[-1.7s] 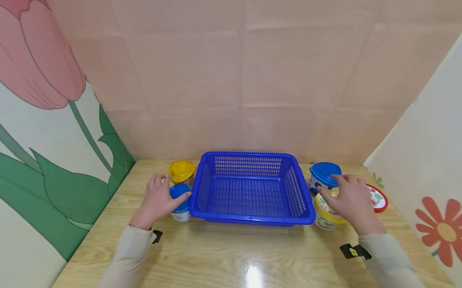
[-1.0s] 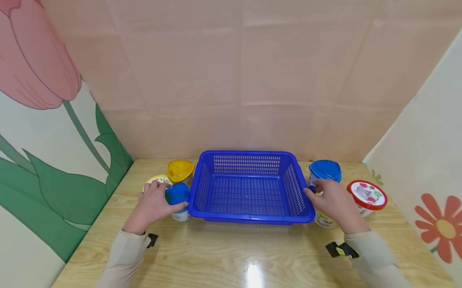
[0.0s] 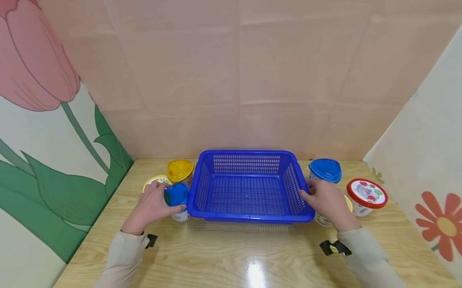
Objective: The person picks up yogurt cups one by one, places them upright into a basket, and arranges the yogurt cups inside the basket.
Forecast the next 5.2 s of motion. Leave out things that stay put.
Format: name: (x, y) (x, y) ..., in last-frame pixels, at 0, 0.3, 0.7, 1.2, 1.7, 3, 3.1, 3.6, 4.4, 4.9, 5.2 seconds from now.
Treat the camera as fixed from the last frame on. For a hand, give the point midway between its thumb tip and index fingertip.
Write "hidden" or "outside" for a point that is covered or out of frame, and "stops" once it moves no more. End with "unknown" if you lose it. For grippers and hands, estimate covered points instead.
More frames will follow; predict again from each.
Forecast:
yogurt cup with blue triangular lid: (178, 201) (178, 201) (176, 200) (176, 195) (174, 191) (175, 173) (177, 172) (185, 167) (200, 160) (208, 159) (213, 158)
left hand: (185, 196) (185, 196) (183, 195) (182, 189) (179, 186) (179, 170) (180, 168) (190, 163) (205, 156) (214, 154) (220, 154)

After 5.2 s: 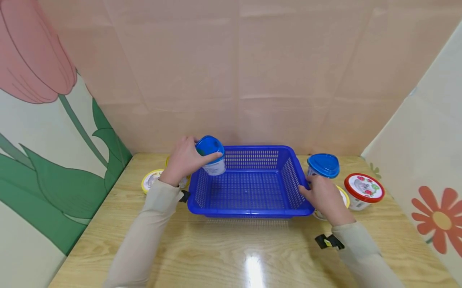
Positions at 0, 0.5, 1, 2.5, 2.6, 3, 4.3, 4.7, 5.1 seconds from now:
yogurt cup with blue triangular lid: (212, 154) (217, 156) (221, 158) (220, 167) stops
left hand: (218, 150) (223, 152) (228, 153) (227, 158) (227, 159) (227, 158) (227, 156) (225, 155) (216, 152)

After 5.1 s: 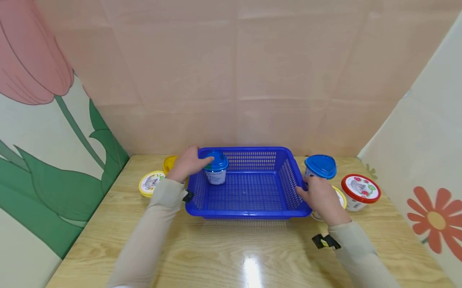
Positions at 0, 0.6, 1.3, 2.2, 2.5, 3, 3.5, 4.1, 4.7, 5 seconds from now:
round yogurt cup with yellow-rimmed white lid: (150, 185) (150, 185) (150, 185) (159, 187) (159, 187) (158, 187) (157, 190) (156, 191) (158, 190) (159, 187)
left hand: (214, 153) (182, 161) (162, 176) (163, 185) (163, 184) (163, 184) (161, 190) (160, 190) (163, 188) (164, 186)

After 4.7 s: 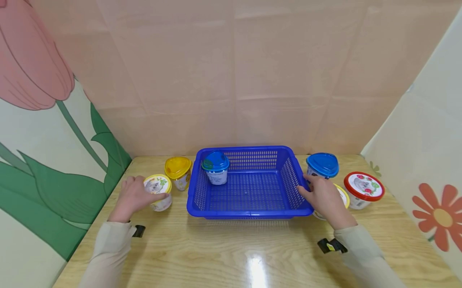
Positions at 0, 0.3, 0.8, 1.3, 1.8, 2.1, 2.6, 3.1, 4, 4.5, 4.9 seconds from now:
round yogurt cup with yellow-rimmed white lid: (159, 191) (160, 189) (162, 186) (162, 184) (163, 182) (165, 178) (168, 173) (172, 170) (185, 166) (194, 164) (200, 165)
left hand: (164, 189) (165, 188) (167, 185) (167, 184) (168, 182) (170, 178) (173, 173) (177, 170) (190, 163) (199, 162) (207, 162)

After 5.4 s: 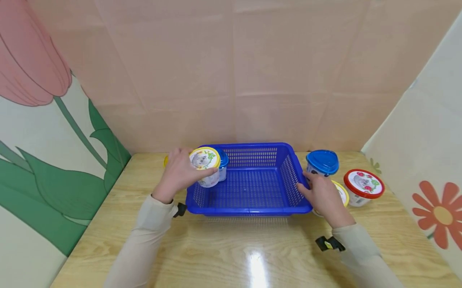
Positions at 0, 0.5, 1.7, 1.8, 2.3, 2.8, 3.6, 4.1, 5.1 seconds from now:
round yogurt cup with yellow-rimmed white lid: (206, 165) (211, 171) (211, 182) (210, 182) (213, 184) (214, 185) stops
left hand: (213, 163) (218, 169) (217, 179) (218, 179) (221, 180) stops

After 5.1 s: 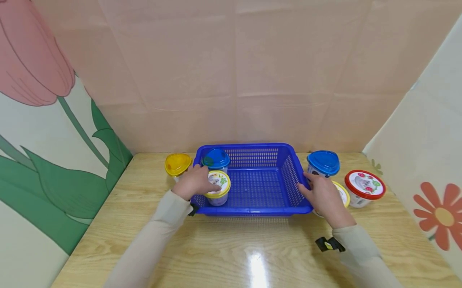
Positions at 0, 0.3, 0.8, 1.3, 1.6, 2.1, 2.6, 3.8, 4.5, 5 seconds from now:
left hand: (222, 182) (216, 179) (190, 167) (179, 161) (180, 163) (182, 163) (183, 164) (185, 164) (183, 160) (182, 157)

